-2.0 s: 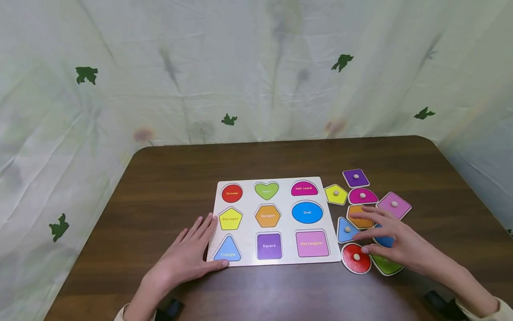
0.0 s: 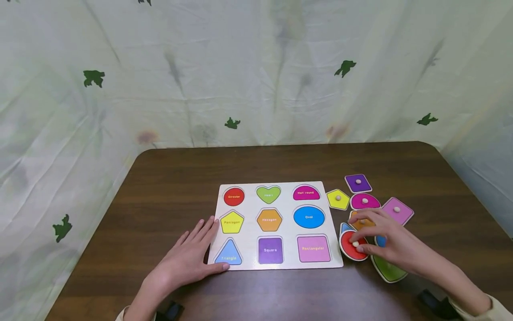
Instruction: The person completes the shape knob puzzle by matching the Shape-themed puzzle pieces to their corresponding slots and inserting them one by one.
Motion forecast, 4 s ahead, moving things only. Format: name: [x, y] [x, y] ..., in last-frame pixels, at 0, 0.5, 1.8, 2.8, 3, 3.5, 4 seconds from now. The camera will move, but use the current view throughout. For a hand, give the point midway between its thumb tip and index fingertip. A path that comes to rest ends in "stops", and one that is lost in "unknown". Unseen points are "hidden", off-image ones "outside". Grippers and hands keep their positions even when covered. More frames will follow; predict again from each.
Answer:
red circle puzzle piece: [354, 245] [346, 231] [314, 211] [279, 193] [272, 190] [255, 187] [243, 185]
right hand: [345, 248] [337, 236] [305, 213] [272, 193] [265, 191] [248, 188] [236, 185]

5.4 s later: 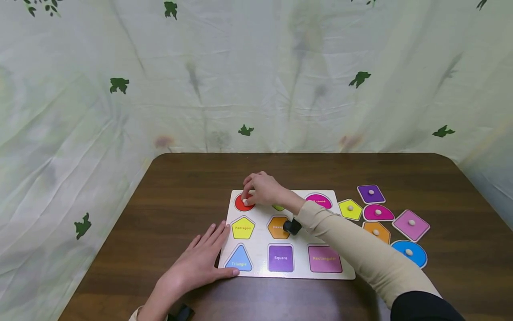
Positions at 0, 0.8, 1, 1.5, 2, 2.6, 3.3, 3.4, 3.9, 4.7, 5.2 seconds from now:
right hand: [237, 201] [254, 187] [261, 186] [278, 193] [298, 202] [325, 209] [359, 229] [364, 233] [378, 256] [394, 280] [395, 281]

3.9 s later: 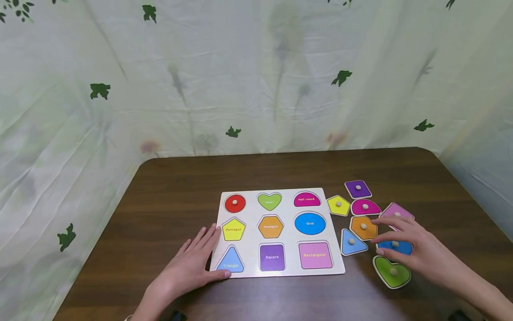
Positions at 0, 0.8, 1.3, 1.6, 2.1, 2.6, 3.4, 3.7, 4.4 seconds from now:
green heart puzzle piece: [392, 273] [392, 272] [391, 272] [389, 270] [379, 263] [365, 250] [342, 225] [333, 220] [313, 209]
right hand: [365, 249] [381, 272] [383, 273] [381, 273] [373, 266] [358, 254] [336, 230] [328, 224] [308, 213]

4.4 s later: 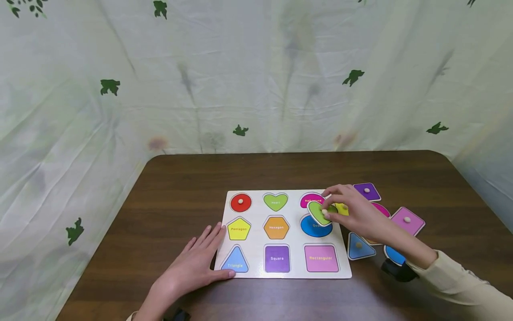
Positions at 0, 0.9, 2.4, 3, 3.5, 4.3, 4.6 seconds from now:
green heart puzzle piece: [322, 212] [302, 200] [278, 198] stops
right hand: [315, 215] [294, 201] [272, 198] [267, 199] [267, 201] [285, 192] [296, 193]

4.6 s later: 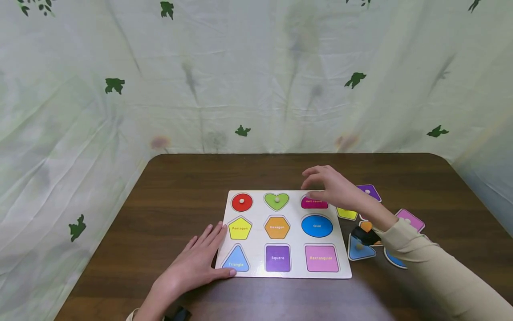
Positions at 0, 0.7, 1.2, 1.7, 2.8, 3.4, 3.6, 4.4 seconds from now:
magenta semicircle puzzle piece: [375, 212] [375, 212] [375, 212] [375, 212] [370, 205] [346, 196] [336, 195] [317, 196]
right hand: [298, 193] [327, 198] [347, 202] [362, 209] [361, 207] [338, 197] [330, 197] [310, 196]

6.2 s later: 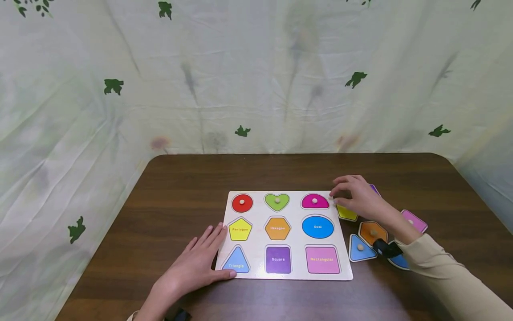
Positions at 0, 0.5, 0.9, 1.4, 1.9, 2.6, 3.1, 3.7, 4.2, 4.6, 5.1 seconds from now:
yellow pentagon puzzle piece: [347, 211] [347, 211] [348, 210] [349, 210] [348, 209] [336, 208] [322, 211] [303, 221] [288, 223] [278, 225] [264, 227]
right hand: [326, 200] [335, 205] [339, 210] [340, 210] [340, 209] [330, 209] [314, 212] [295, 221] [281, 223] [271, 225] [256, 226]

